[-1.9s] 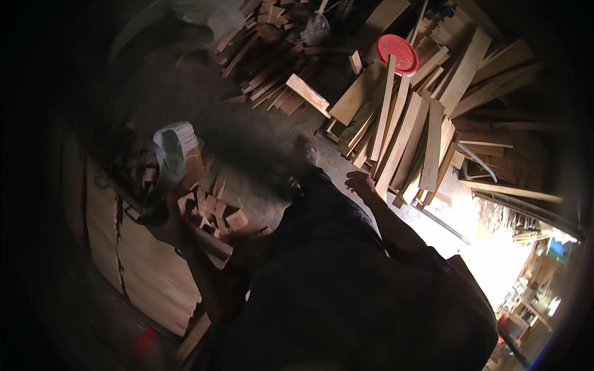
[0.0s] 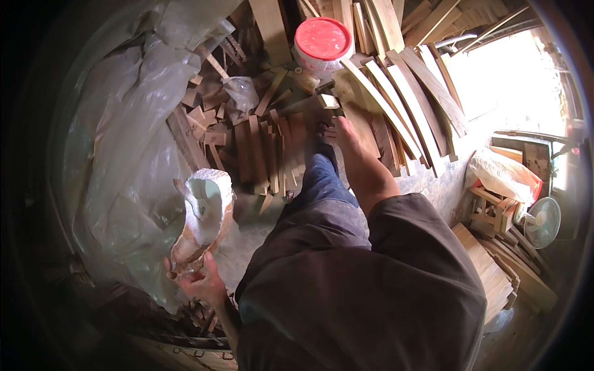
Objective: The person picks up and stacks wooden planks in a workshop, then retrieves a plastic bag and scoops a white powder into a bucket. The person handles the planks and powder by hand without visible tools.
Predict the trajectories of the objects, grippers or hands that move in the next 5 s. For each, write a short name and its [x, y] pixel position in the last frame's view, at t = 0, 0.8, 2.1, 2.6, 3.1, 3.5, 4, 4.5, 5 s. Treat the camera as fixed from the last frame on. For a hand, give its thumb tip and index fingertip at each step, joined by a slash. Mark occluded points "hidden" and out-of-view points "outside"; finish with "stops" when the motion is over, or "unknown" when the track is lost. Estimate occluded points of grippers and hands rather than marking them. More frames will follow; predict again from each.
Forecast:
cut plastic jug scoop coated white: [202, 221] [240, 79] [218, 132] [234, 131] [235, 117] [233, 92] [291, 36] [370, 35] [284, 35]
white-coated brush: [190, 199] [238, 66] [223, 104] [234, 110] [234, 95] [231, 72] [286, 26] stops
pale wooden plank: [328, 102] [309, 98] [354, 191] [364, 233] [426, 112] hidden hidden hidden hidden
left hand: [204, 256]/[164, 257] [226, 101]/[187, 87] [201, 157]/[160, 137] [215, 153]/[179, 135] [216, 138]/[181, 124] [218, 107]/[177, 96] [287, 52]/[246, 26] [357, 43]/[354, 19] [280, 43]/[260, 33]
right hand: [331, 121]/[329, 124] [291, 111]/[286, 112] [337, 212]/[339, 210] [350, 285]/[348, 290] [432, 177]/[438, 172] [364, 151]/[359, 145] [397, 130]/[395, 127] [391, 183]/[391, 180] [349, 60]/[346, 65]

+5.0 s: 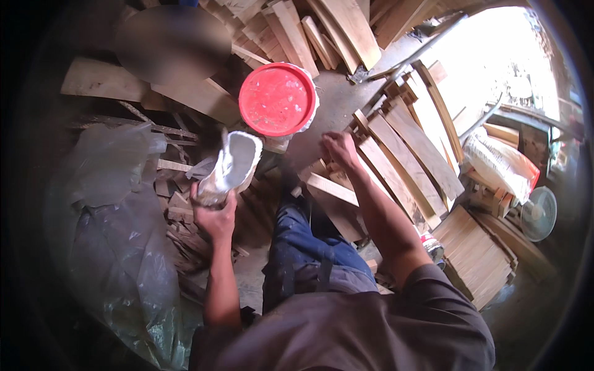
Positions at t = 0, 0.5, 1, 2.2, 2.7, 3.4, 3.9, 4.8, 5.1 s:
cut plastic jug scoop coated white: [230, 167] [220, 194] [223, 184] [269, 187] [237, 128] [240, 120] [236, 119] [246, 111] [245, 108]
white-coated brush: [226, 151] [211, 178] [215, 168] [265, 151] [267, 115] [284, 90] [286, 96] [286, 96] [284, 102]
red bucket lid: [277, 99] [278, 99] [269, 100] [416, 166] stops
left hand: [232, 193]/[199, 182] [221, 214]/[192, 213] [219, 207]/[192, 206] [267, 205]/[242, 189] [242, 144]/[220, 127] [246, 139]/[229, 121] [238, 132]/[223, 114] [246, 123]/[238, 94] [244, 122]/[237, 91]
right hand: [325, 140]/[323, 144] [312, 112]/[321, 114] [301, 115]/[306, 118] [288, 149]/[289, 139] [290, 117]/[294, 116] [287, 93]/[289, 94] [303, 89]/[300, 91] [292, 95]/[292, 94] [289, 103]/[290, 104]

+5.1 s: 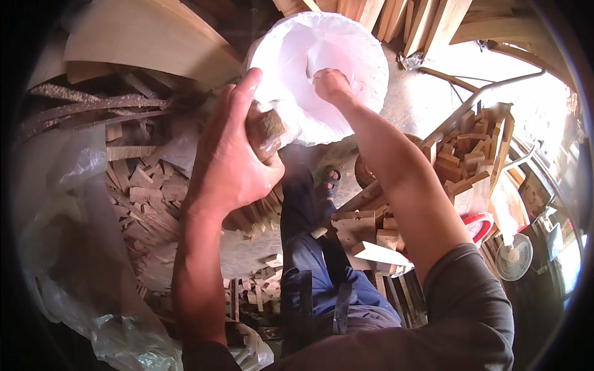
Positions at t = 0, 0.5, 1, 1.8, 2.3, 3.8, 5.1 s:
cut plastic jug scoop coated white: [274, 121] [277, 120] [275, 123] [274, 123] [275, 129] [264, 134] [265, 139]
white-coated brush: [312, 74] [316, 114] [327, 99] [333, 106] [326, 112] [330, 75] [329, 75]
left hand: [266, 147]/[261, 74] [274, 138]/[260, 56] [262, 142]/[254, 57] [259, 141]/[250, 55] [259, 146]/[256, 64] [253, 156]/[244, 76] [252, 163]/[242, 91]
right hand: [320, 79]/[319, 79] [341, 113]/[335, 110] [355, 101]/[348, 96] [367, 104]/[358, 104] [354, 115]/[345, 108] [345, 78]/[340, 72] [342, 81]/[341, 78]

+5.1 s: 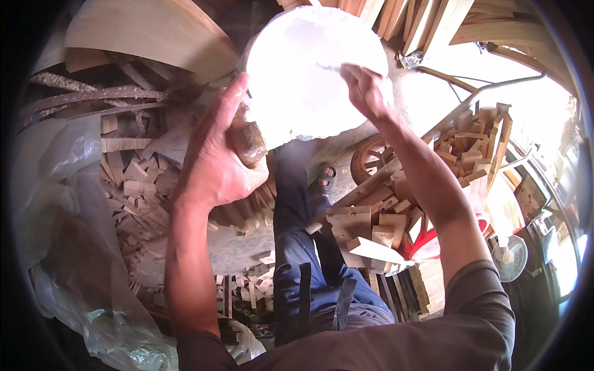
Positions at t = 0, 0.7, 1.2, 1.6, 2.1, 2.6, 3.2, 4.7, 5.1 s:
white-coated brush: [330, 68] [329, 107] [346, 101] [312, 69] [303, 118] [340, 91] [328, 81] [332, 96] [321, 116]
left hand: [248, 151]/[241, 74] [255, 148]/[251, 65] [242, 151]/[235, 79] [246, 153]/[235, 80] [248, 148]/[243, 69] [243, 151]/[231, 74] [248, 148]/[238, 73] [251, 152]/[245, 80] [258, 145]/[250, 75]
right hand: [344, 74]/[342, 71] [361, 111]/[347, 103] [369, 108]/[359, 98] [319, 73]/[318, 70] [338, 119]/[325, 110] [361, 99]/[353, 94] [347, 80]/[341, 79] [366, 102]/[356, 93] [357, 123]/[338, 116]

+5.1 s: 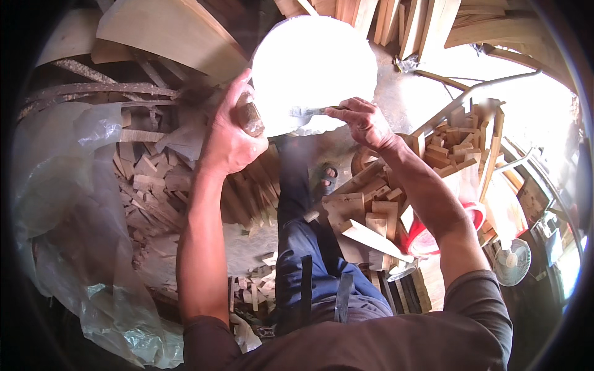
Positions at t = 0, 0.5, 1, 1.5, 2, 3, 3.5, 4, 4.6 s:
cut plastic jug scoop coated white: [269, 113] [266, 122] [267, 126] [265, 122] [264, 125] [256, 131] [255, 133] [258, 207] [391, 350]
white-coated brush: [316, 112] [299, 119] [348, 99] [304, 86] [295, 113] [314, 103] [290, 130] [385, 197] [438, 244]
left hand: [259, 132]/[253, 74] [256, 142]/[248, 85] [252, 152]/[242, 95] [253, 152]/[241, 96] [252, 153]/[242, 97] [241, 156]/[226, 111] [245, 158]/[229, 114] [226, 236]/[198, 207] [336, 365]/outside
right hand: [347, 118]/[330, 112] [325, 114]/[321, 115] [377, 95]/[371, 99] [320, 66]/[318, 72] [326, 106]/[318, 101] [337, 96]/[331, 97] [321, 135]/[315, 127] [409, 220]/[404, 207] [471, 233]/[463, 228]

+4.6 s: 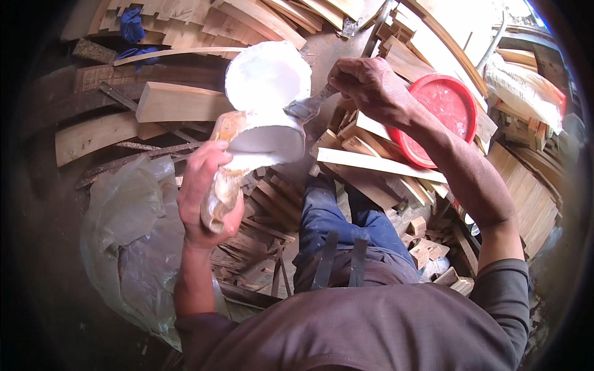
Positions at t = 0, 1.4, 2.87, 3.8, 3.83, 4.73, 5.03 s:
cut plastic jug scoop coated white: [251, 160] [203, 183] [231, 164] [353, 188] [353, 188] [354, 211] [369, 213]
white-coated brush: [312, 103] [304, 119] [371, 121] [394, 176] [394, 175] [410, 160] [413, 167]
left hand: [236, 191]/[226, 153] [168, 243]/[107, 178] [196, 218]/[137, 130] [300, 219]/[346, 86] [300, 219]/[346, 86] [293, 274]/[309, 137] [304, 282]/[389, 140]
right hand: [333, 78]/[336, 82] [338, 109]/[331, 104] [404, 131]/[398, 123] [415, 164]/[405, 163] [414, 165]/[404, 164] [434, 167]/[426, 160] [433, 161]/[422, 160]

